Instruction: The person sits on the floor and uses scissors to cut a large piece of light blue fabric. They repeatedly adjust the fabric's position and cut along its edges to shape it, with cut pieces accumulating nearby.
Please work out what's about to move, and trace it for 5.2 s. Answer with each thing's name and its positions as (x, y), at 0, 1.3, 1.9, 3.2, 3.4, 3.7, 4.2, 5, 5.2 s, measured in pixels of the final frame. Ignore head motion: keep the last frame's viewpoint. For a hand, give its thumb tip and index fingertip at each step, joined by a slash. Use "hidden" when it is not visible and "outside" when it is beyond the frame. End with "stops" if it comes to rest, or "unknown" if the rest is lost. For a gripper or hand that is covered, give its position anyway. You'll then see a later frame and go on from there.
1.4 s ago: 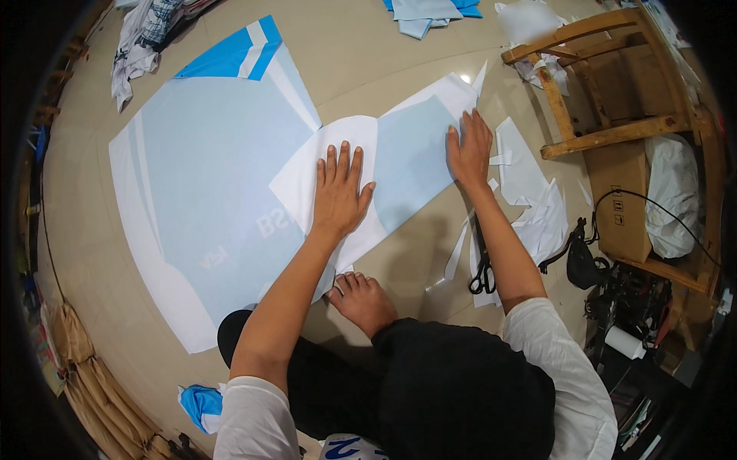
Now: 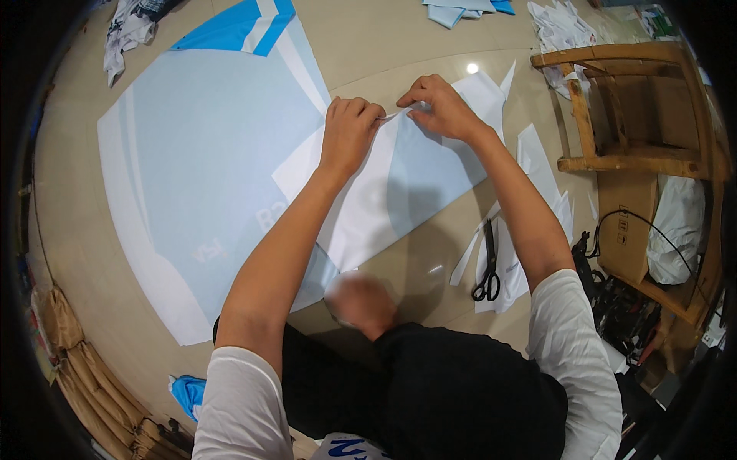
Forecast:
black scissors: (489, 268) (489, 268) (489, 268) (489, 268) (489, 268) (491, 265) (494, 265) (443, 267) (438, 260)
white sleeve-shaped fabric template: (351, 190) (351, 187) (352, 188) (345, 171) stops
small light blue fabric piece with white border: (435, 161) (434, 162) (435, 160) (444, 137) stops
left hand: (380, 123)/(380, 116) (385, 117)/(377, 111) (379, 118)/(377, 111) (398, 160)/(385, 122) (402, 196)/(385, 158) (402, 195)/(384, 160) (395, 192)/(386, 158) (396, 189)/(378, 156) (396, 189)/(377, 157)
right hand: (414, 114)/(406, 106) (413, 116)/(414, 112) (413, 112)/(409, 108) (438, 145)/(458, 118) (474, 223)/(482, 213) (488, 282)/(496, 274) (489, 289)/(493, 280) (442, 282)/(455, 292) (437, 274)/(452, 284)

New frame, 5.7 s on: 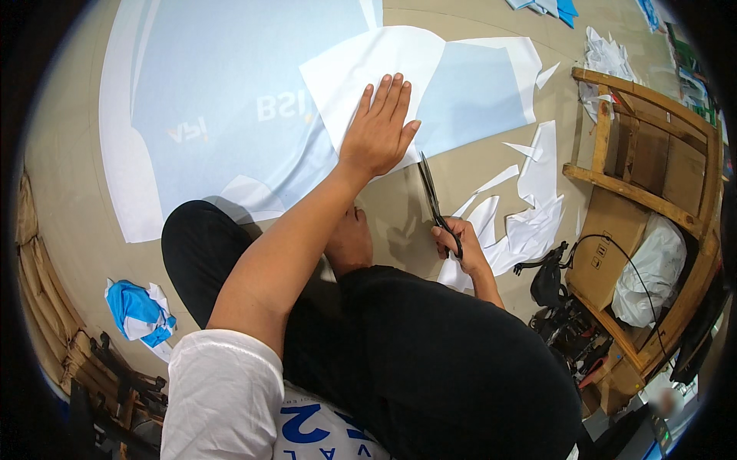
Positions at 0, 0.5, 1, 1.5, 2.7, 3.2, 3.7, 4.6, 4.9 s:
black scissors: (436, 210) (433, 205) (431, 202) (432, 202) (430, 193) (429, 190) (427, 192) (423, 182) (422, 179)
right hand: (431, 226)/(439, 241) (426, 221)/(433, 235) (425, 216)/(434, 230) (424, 217)/(435, 233) (414, 209)/(423, 227) (410, 205)/(416, 223) (408, 206)/(413, 223) (398, 195)/(402, 212) (396, 193)/(399, 211)

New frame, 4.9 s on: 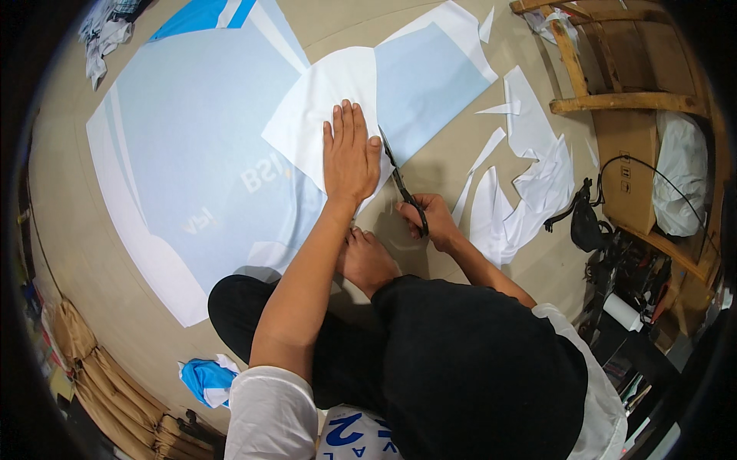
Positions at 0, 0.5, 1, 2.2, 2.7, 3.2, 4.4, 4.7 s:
black scissors: (402, 187) (397, 190) (393, 187) (388, 171) (385, 166) (384, 153) (382, 137) (384, 128)
right hand: (397, 204)/(407, 219) (391, 208)/(401, 222) (385, 202)/(393, 219) (379, 187)/(384, 201) (376, 184)/(381, 196) (377, 171)/(378, 184) (375, 150)/(376, 169) (373, 139)/(378, 160)

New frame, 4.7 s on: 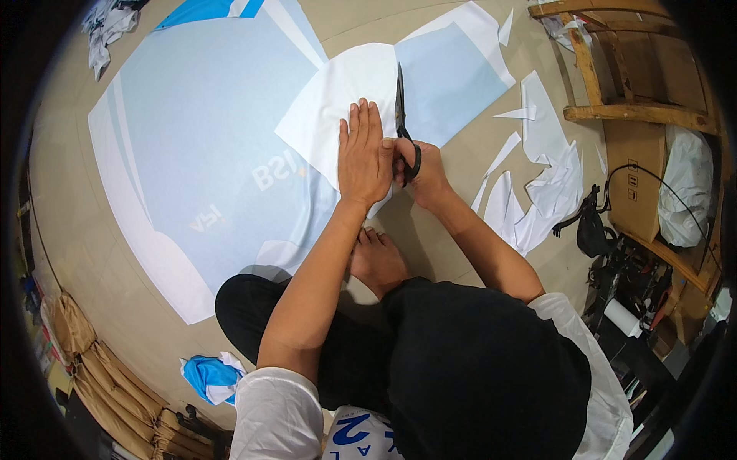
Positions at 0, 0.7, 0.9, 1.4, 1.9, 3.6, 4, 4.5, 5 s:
black scissors: (402, 128) (406, 115) (407, 114) (409, 105) (411, 104) (484, 198) (489, 202) (479, 208) (470, 217)
white sleeve-shaped fabric template: (342, 114) (342, 114) (342, 114) (342, 114) (342, 114) (364, 123) (472, 199) (446, 221) (449, 233)
right hand: (390, 138)/(394, 160) (398, 129)/(401, 146) (398, 128)/(402, 144) (400, 118)/(407, 132) (402, 118)/(411, 131) (473, 207)/(489, 227) (475, 220)/(490, 237) (467, 232)/(489, 230) (460, 249)/(477, 236)

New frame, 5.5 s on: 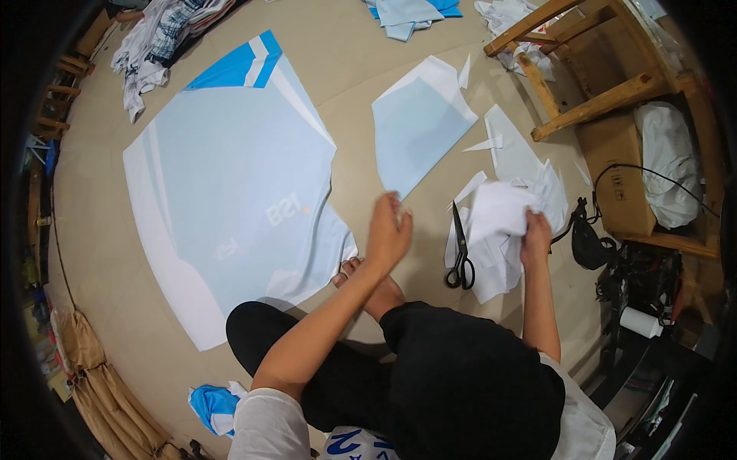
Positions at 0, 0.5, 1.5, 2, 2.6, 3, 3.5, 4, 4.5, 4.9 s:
black scissors: (462, 253) (462, 253) (457, 249) (457, 249) (449, 245) (444, 244) stops
white sleeve-shaped fabric template: (502, 213) (530, 204) stops
small light blue fabric piece with white border: (420, 124) (409, 123) (333, 186) (334, 188) (337, 189) (343, 185) stops
left hand: (404, 212)/(390, 196) (387, 182)/(373, 182) (277, 241)/(258, 225) (374, 201)/(360, 172) (374, 191)/(359, 163) (340, 149)/(333, 133) (339, 145)/(337, 141) (341, 146)/(337, 133) (345, 148)/(343, 134) (347, 150)/(345, 144)
right hand: (517, 208)/(518, 206) (455, 204)/(463, 193) (447, 269)/(456, 257) (456, 275)/(464, 265) (446, 270)/(455, 270) (449, 274)/(459, 265) (401, 152)/(399, 138) (387, 125)/(387, 122) (390, 140)/(389, 136) (394, 144)/(395, 137)

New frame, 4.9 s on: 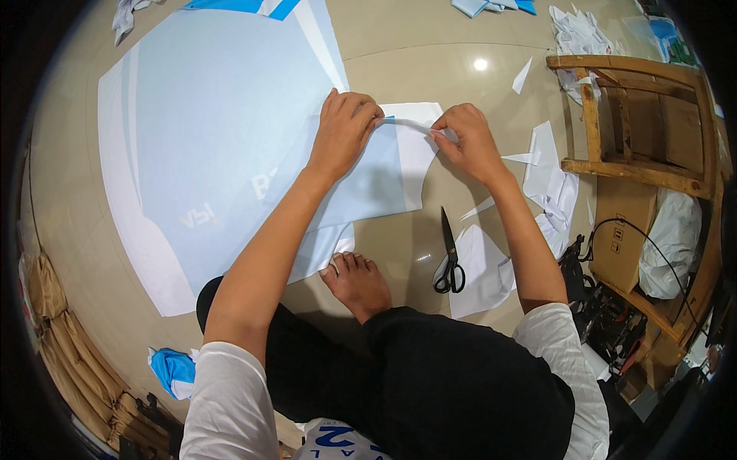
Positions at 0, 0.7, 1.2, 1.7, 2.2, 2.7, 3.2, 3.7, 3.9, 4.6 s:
left hand: (377, 122)/(377, 115) (370, 118)/(367, 112) (329, 148)/(324, 140) (326, 127)/(316, 124) (320, 118)/(311, 119) (318, 115)/(309, 119) (317, 115)/(307, 118) (310, 118)/(303, 110) (309, 118)/(301, 110) (379, 158)/(364, 119)
right hand: (434, 133)/(438, 125) (425, 111)/(436, 110) (449, 157)/(451, 152) (433, 122)/(441, 121) (434, 111)/(443, 114) (432, 108)/(442, 113) stops

